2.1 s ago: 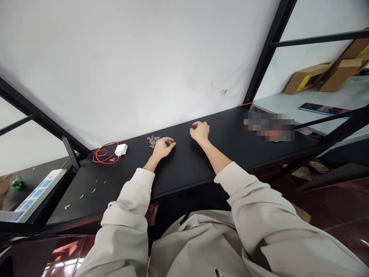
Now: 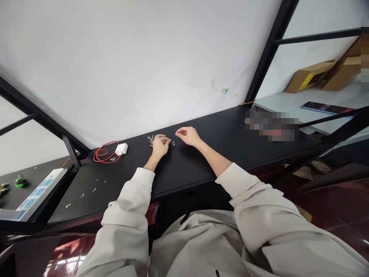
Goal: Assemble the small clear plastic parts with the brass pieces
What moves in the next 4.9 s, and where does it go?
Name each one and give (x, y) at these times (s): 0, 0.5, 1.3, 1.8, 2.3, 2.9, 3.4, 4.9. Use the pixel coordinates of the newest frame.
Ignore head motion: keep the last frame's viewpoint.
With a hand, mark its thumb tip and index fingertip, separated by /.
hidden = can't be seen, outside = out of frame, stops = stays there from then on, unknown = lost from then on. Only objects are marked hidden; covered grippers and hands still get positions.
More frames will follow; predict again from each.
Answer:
left hand: (169, 140)/(170, 141) (169, 138)/(169, 139) (169, 137)/(168, 142) (166, 139)/(166, 132) (171, 137)/(169, 133) (172, 138)/(172, 137) stops
right hand: (176, 134)/(176, 134) (176, 134)/(175, 135) (176, 134)/(175, 135) (175, 136)/(175, 135) (173, 139)/(174, 136) (172, 142)/(173, 138) (172, 142)/(176, 141) (171, 145)/(174, 141)

